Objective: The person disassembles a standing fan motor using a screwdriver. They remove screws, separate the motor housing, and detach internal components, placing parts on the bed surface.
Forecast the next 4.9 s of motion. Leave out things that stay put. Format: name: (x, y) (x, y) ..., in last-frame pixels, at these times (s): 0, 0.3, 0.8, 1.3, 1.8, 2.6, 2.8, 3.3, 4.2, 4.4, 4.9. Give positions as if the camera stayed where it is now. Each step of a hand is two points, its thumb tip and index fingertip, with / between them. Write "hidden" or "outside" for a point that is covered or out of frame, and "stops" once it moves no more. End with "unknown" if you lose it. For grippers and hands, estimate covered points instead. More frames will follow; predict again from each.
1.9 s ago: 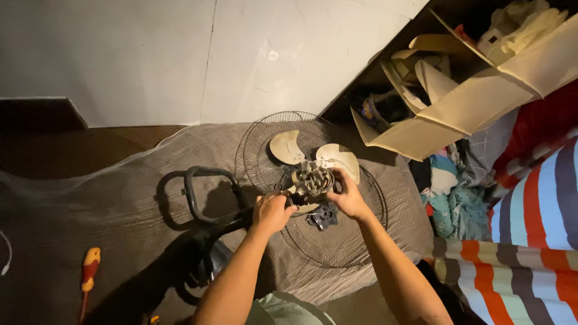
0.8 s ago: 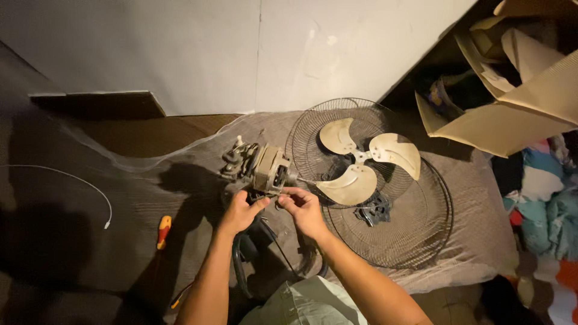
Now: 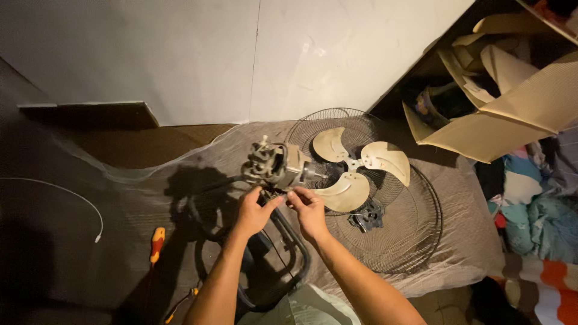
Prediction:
fan motor on black stand: (276, 166) (297, 167) (317, 172) (315, 169) (312, 174) (321, 175) (324, 178) (333, 203) (337, 222) (336, 224) (349, 224)
left hand: (280, 198)/(271, 192) (296, 199)/(284, 187) (302, 200)/(295, 191) (306, 204)/(300, 187) (307, 195)/(301, 190) (305, 203)/(298, 193) (303, 205)/(299, 198) (316, 215)/(316, 199) (318, 217)/(321, 219) (318, 217)/(321, 220) (336, 239)/(333, 225)
right hand: (291, 194)/(290, 190) (303, 195)/(301, 194) (311, 187)/(343, 149) (299, 183)/(309, 141) (305, 197)/(302, 157) (315, 196)/(325, 158) (322, 195)/(331, 168) (343, 219)/(345, 205) (350, 212)/(353, 207) (350, 213)/(353, 206) (366, 218)/(365, 214)

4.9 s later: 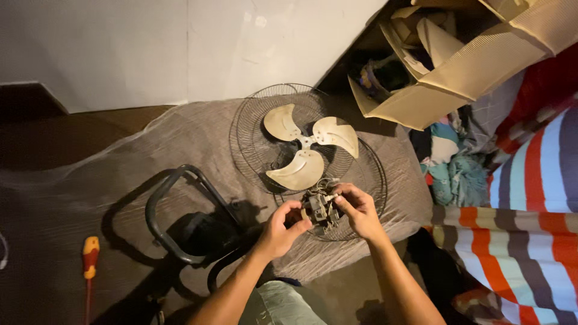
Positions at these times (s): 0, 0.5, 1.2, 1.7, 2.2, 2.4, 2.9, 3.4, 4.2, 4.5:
fan motor on black stand: (321, 207) (338, 209) (340, 211) (341, 212) (344, 214) (340, 217) (337, 220) (335, 222) (334, 212) (331, 200)
left hand: (310, 224)/(305, 209) (329, 230)/(322, 213) (332, 230)/(326, 214) (332, 232)/(323, 209) (331, 237)/(325, 212) (329, 238)/(325, 213) (323, 240)/(320, 217) (321, 241)/(318, 219) (317, 227)/(314, 210) (310, 206)/(313, 194)
right hand: (336, 198)/(334, 194) (355, 205)/(351, 202) (355, 204)/(350, 200) (354, 206)/(349, 201) (357, 211)/(358, 204) (357, 214)/(356, 206) (358, 223)/(351, 207) (356, 224)/(350, 209) (350, 212)/(349, 203) (343, 192)/(343, 186)

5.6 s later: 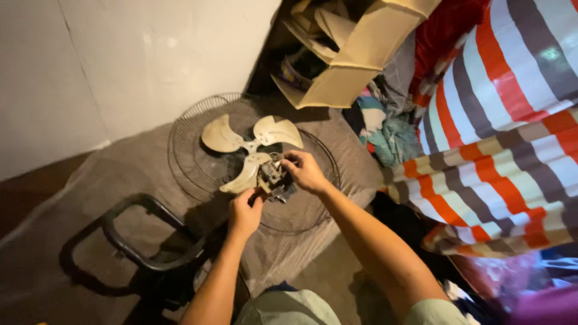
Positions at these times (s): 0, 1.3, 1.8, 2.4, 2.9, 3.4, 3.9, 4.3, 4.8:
fan motor on black stand: (275, 177) (274, 189) (276, 191) (274, 189) (268, 185) (269, 184) (265, 179) (263, 180) (231, 207)
left hand: (259, 199)/(257, 192) (261, 205)/(261, 199) (262, 208)/(262, 200) (263, 201)/(258, 186) (258, 193)/(256, 189) (258, 193)/(258, 185) (254, 193)/(249, 178) (257, 197)/(247, 179) (224, 228)/(216, 210)
right hand: (282, 163)/(281, 161) (271, 207)/(274, 172) (269, 207)/(282, 182) (274, 212)/(276, 185) (268, 206)/(271, 179) (269, 204)/(272, 175) (269, 193)/(271, 171) (275, 181)/(273, 170) (246, 197)/(242, 180)

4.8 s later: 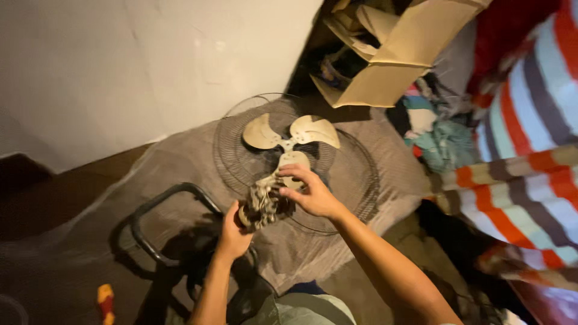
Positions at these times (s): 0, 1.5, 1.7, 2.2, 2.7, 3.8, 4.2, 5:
fan motor on black stand: (266, 201) (174, 281) (171, 279) (175, 275) (166, 281) (176, 272) stops
left hand: (259, 221)/(253, 203) (156, 273)/(142, 279) (150, 275)/(142, 279) (148, 280)/(148, 280) (131, 293)/(130, 284) (134, 289)/(133, 289) (127, 294)/(137, 283) (135, 293)/(135, 289)
right hand: (280, 193)/(278, 177) (173, 265)/(170, 257) (174, 264)/(169, 253) (175, 262)/(171, 252) (180, 257)/(179, 250) (215, 236)/(227, 248) stops

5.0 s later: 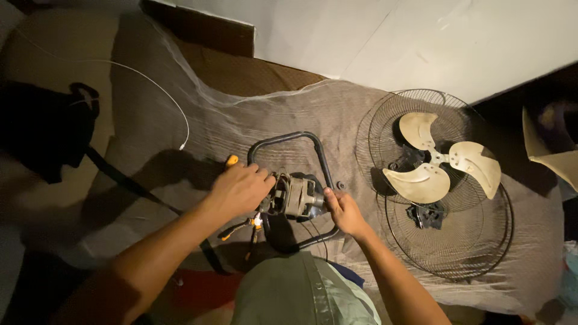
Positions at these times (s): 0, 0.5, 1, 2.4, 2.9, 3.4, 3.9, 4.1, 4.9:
fan motor on black stand: (291, 196) (286, 199) (278, 195) (285, 205) (296, 218) (316, 233) (338, 242) (343, 244) (366, 254)
left hand: (262, 189)/(263, 187) (262, 191)/(258, 187) (262, 190)/(256, 184) (233, 178)/(237, 181) (269, 192)/(274, 189) (281, 197)/(287, 194) (302, 204)/(310, 204) (308, 206)/(315, 207) (329, 209)/(336, 206)
right hand: (327, 191)/(331, 208) (312, 196)/(319, 179) (273, 214)/(278, 166) (285, 194)/(275, 190) (321, 215)/(305, 210) (340, 231)/(327, 221) (357, 245)/(342, 240) (365, 248)/(347, 244) (387, 252)/(379, 242)

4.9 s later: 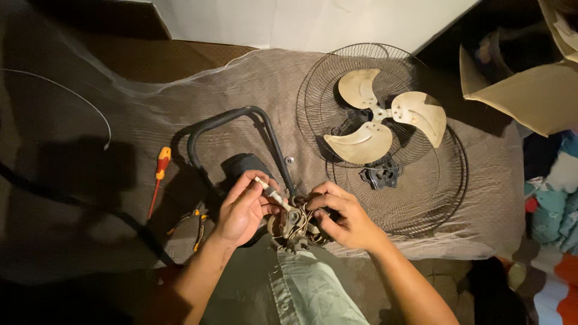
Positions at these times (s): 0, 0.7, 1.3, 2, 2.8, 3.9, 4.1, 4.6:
fan motor on black stand: (300, 223) (313, 220) (324, 215) (308, 198) (296, 191) (234, 184) (233, 180) (231, 186)
left hand: (257, 185)/(265, 180) (291, 211)/(289, 220) (298, 210)/(303, 213) (298, 219)/(302, 211) (295, 227)/(288, 207) (216, 200)/(217, 190) (212, 193)/(215, 183) (226, 207)/(228, 203)
right hand: (320, 217)/(311, 208) (329, 231)/(327, 210) (334, 213)/(336, 193) (319, 206)/(311, 195) (305, 145)/(304, 142) (267, 154)/(261, 149) (269, 155)/(264, 149) (252, 146)/(240, 141)

